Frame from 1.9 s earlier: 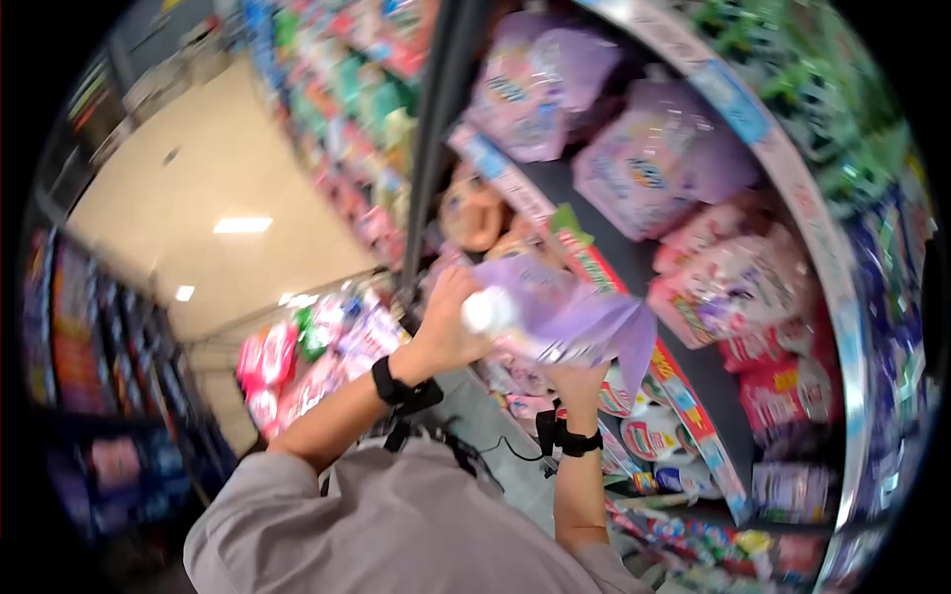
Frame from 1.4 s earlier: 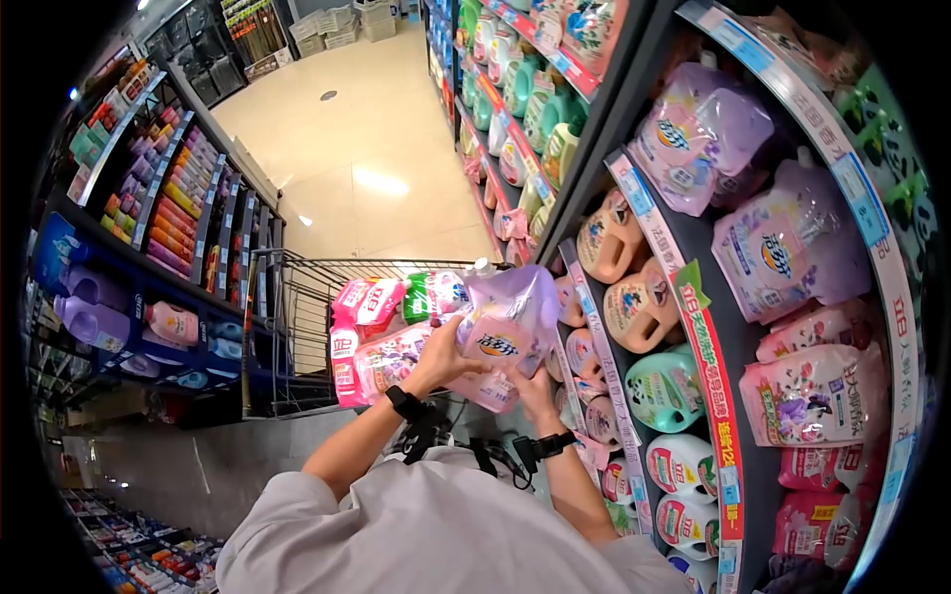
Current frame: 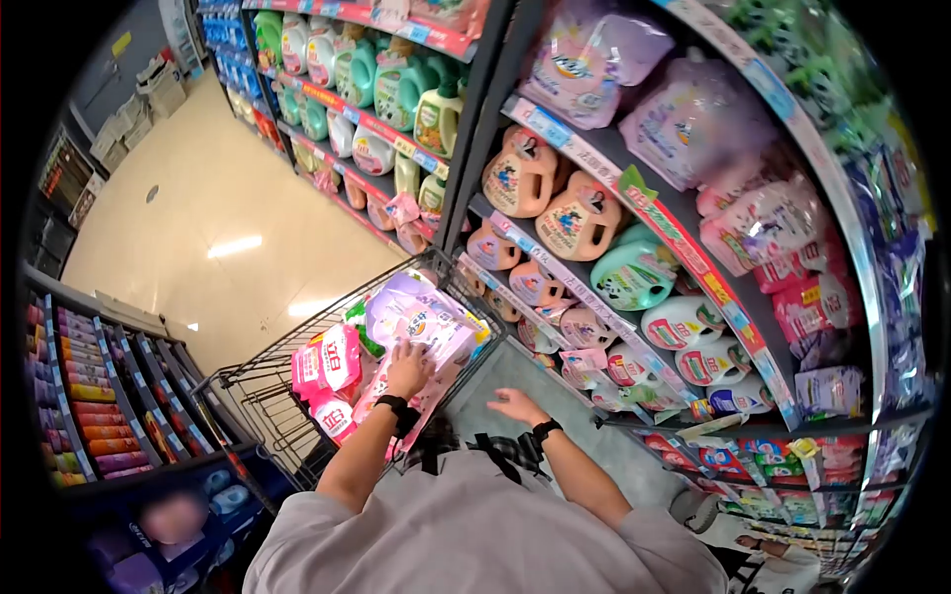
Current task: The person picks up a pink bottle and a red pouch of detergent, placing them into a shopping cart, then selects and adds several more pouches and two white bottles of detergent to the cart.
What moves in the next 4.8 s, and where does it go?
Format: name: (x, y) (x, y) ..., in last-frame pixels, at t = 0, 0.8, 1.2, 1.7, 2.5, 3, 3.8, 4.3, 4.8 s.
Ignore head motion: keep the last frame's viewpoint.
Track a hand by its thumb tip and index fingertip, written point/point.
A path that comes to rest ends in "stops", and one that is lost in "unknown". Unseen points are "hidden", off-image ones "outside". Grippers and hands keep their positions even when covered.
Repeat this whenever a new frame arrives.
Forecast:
purple detergent pouch: (419, 319) (298, 212) stops
wire shopping cart: (354, 374) (360, 380) (356, 366) (347, 375) (327, 344) (299, 323) (262, 275) (254, 260) (247, 282)
left hand: (432, 361)/(423, 342) (384, 492)/(364, 483) (361, 494)/(343, 493) (358, 499)/(342, 493) (303, 453)/(300, 451) (268, 418)/(267, 418) (229, 367)/(218, 362) (234, 345)/(227, 346) (381, 268)/(384, 258)
right hand: (487, 402)/(496, 387) (509, 475)/(507, 465) (491, 476)/(490, 464) (436, 406)/(447, 387) (408, 368)/(413, 371) (378, 344)/(379, 331) (330, 301)/(329, 276) (309, 292)/(315, 275) (460, 218)/(463, 215)

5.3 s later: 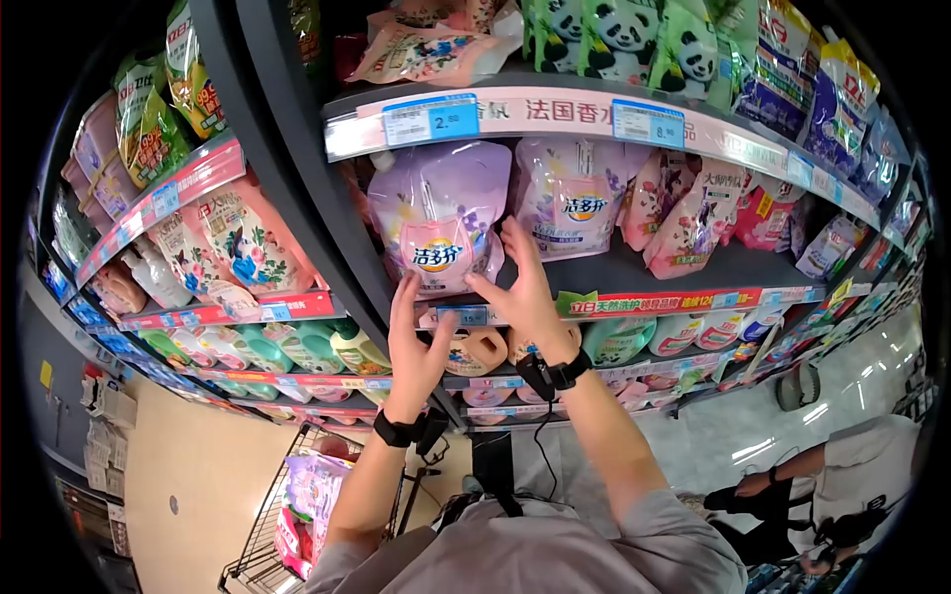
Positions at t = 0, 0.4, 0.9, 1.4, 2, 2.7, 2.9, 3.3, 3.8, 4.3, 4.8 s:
purple detergent pouch: (438, 220) (442, 221) (474, 257) (463, 259) (420, 396) (341, 523) (325, 539) (321, 559) (323, 548) (309, 543) (309, 536)
left hand: (450, 310)/(423, 275) (444, 298)/(408, 253) (450, 313)/(385, 265) (459, 298)/(417, 266) (467, 431)/(432, 406) (352, 557)/(342, 542) (333, 571)/(322, 560) (318, 577)/(323, 575) (310, 563)/(309, 575) (305, 556)/(294, 565) (325, 553)/(306, 549)
right hand: (479, 265)/(510, 220) (491, 198)/(484, 201) (539, 255)/(536, 245) (544, 254)/(532, 247) (465, 368)/(450, 365) (318, 507)/(330, 514) (299, 526)/(312, 530) (284, 540)/(292, 535) (308, 530)/(301, 521) (312, 549)/(298, 534) (338, 554)/(315, 534)

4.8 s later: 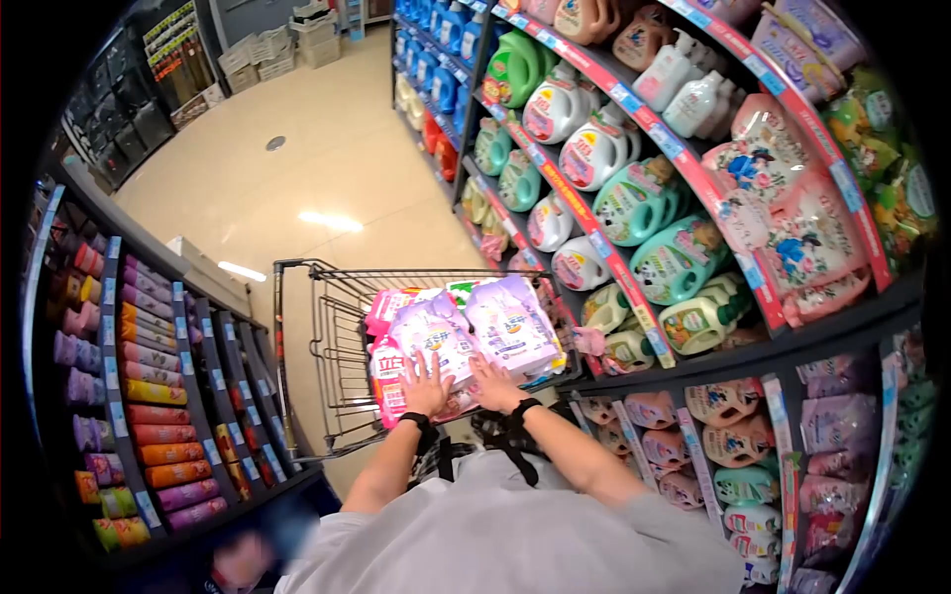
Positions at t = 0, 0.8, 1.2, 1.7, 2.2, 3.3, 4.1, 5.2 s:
purple detergent pouch: (434, 336) (351, 238) stops
wire shopping cart: (416, 349) (416, 349) (416, 349) (416, 349) (416, 349) (406, 334) (361, 277) (338, 252)
left hand: (453, 375)/(434, 349) (560, 410)/(551, 388) (604, 441)/(600, 417) (481, 409)/(464, 400) (413, 471)/(397, 428) (389, 446)/(374, 415) (347, 375)/(332, 330) (445, 318)/(446, 305)
right hand: (471, 392)/(472, 356) (571, 449)/(569, 439) (630, 475)/(621, 471) (571, 450)/(567, 446) (536, 423)/(552, 388) (530, 388)/(510, 356) (457, 303)/(453, 287) (566, 295)/(567, 293)

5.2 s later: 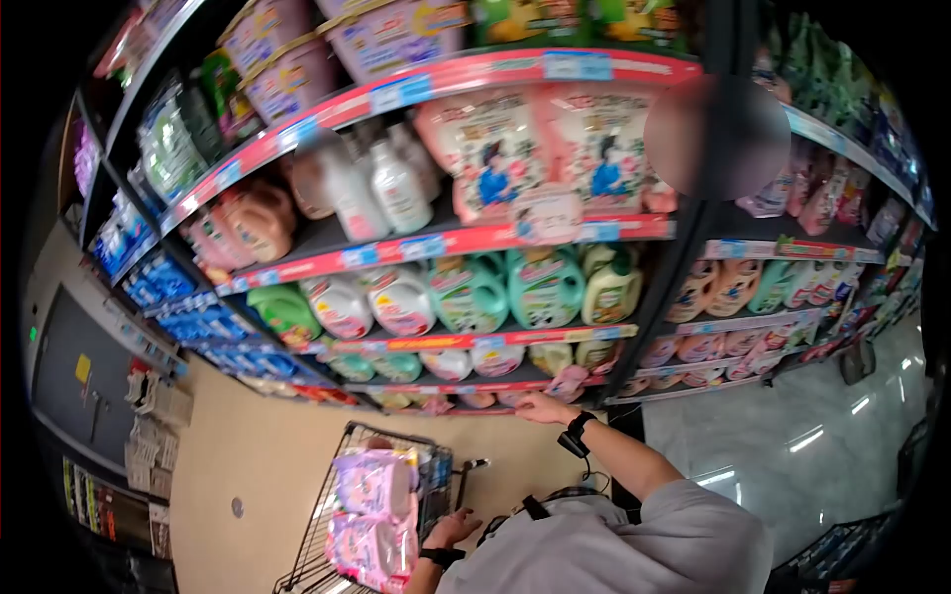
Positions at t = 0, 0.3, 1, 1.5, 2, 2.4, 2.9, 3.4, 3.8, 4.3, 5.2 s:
pink floral detergent pouch: (600, 151) (600, 151) (603, 151) (613, 151) (630, 185) (654, 246) (517, 387) (370, 520) (353, 559) (359, 573) (370, 584)
left hand: (480, 520)/(469, 508) (539, 401)/(531, 383) (581, 159)/(554, 128) (592, 170)/(553, 127) (616, 192)/(605, 166) (648, 249)/(628, 224) (504, 421)/(473, 398) (345, 547)/(332, 544) (339, 571)/(336, 572) (372, 572)/(362, 576) (398, 541)/(383, 534)
right hand: (517, 411)/(516, 405) (592, 309)/(585, 304) (631, 154)/(647, 132) (635, 168)/(639, 157) (649, 193)/(646, 172) (668, 246)/(663, 232) (525, 388)/(533, 400) (396, 543)/(391, 529) (351, 572)/(354, 566) (369, 581)/(373, 576) (418, 536)/(424, 535)

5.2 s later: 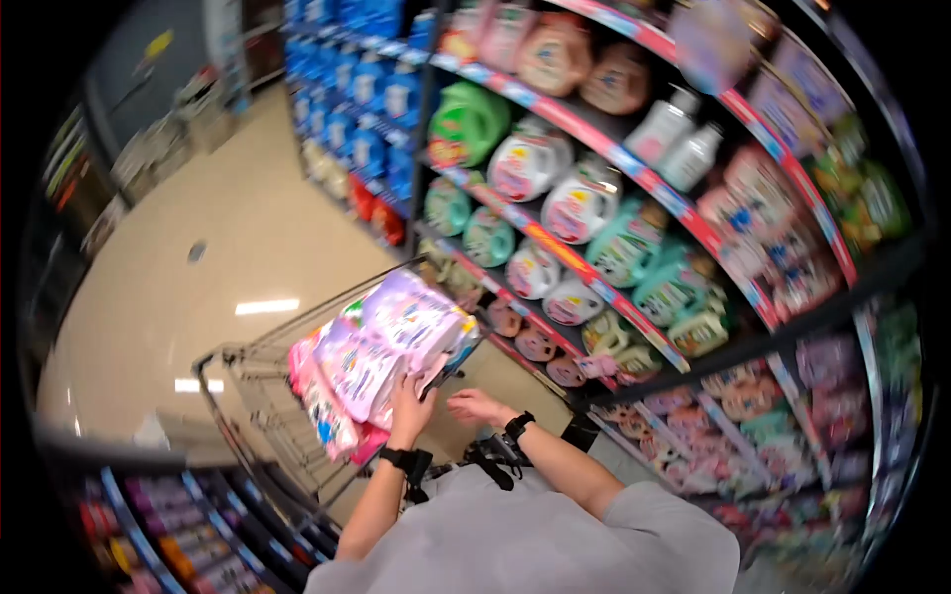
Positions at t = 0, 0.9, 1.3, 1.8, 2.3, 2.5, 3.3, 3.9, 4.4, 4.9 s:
pink floral detergent pouch: (746, 200) (746, 200) (750, 206) (750, 206) (780, 236) (788, 253) (555, 321) (357, 380) (350, 368) (347, 372)
left hand: (433, 388)/(420, 372) (701, 281)/(699, 258) (739, 223)/(728, 190) (744, 224)/(743, 190) (772, 226)/(769, 203) (780, 252)/(781, 223) (566, 347)/(523, 295) (353, 391)/(332, 383) (389, 414)/(355, 386) (424, 383)/(386, 355)
right hand: (449, 396)/(447, 398) (731, 296)/(725, 289) (771, 251)/(778, 243) (761, 226)/(769, 223) (774, 249)/(786, 241) (782, 266)/(790, 260) (570, 325)/(561, 314) (361, 371)/(360, 361) (394, 393)/(390, 369) (448, 368)/(448, 372)

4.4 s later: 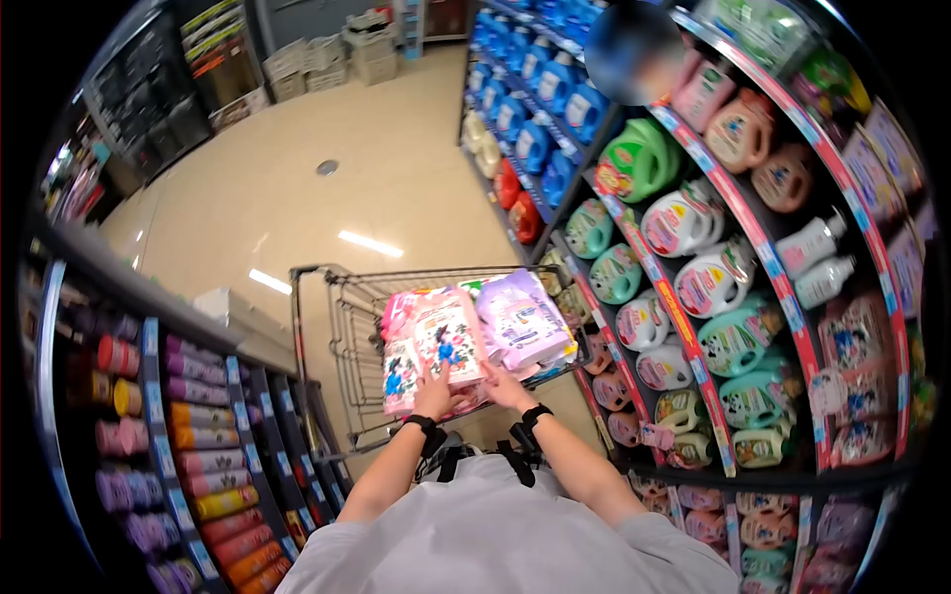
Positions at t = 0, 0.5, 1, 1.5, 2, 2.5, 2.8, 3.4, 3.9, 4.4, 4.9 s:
small white detergent bottle: (822, 281) (822, 281) (822, 281) (822, 281) (822, 281) (831, 285) (836, 320) (724, 344) (583, 342) (510, 338) (512, 330)
left hand: (464, 397)/(446, 358) (512, 384)/(490, 343) (622, 413)/(626, 382) (769, 348)/(775, 325) (800, 290)/(819, 266) (804, 298)/(822, 268) (821, 334)/(830, 301) (728, 370)/(714, 340) (586, 355)/(564, 347) (510, 375)/(496, 352) (515, 371)/(505, 338)
right hand: (479, 380)/(484, 356) (542, 380)/(537, 384) (638, 410)/(628, 408) (755, 374)/(751, 368) (820, 297)/(840, 298) (819, 294)/(846, 296) (818, 328)/(848, 326) (708, 363)/(726, 343) (572, 358)/(584, 347) (506, 360)/(514, 355) (507, 342)/(523, 324)

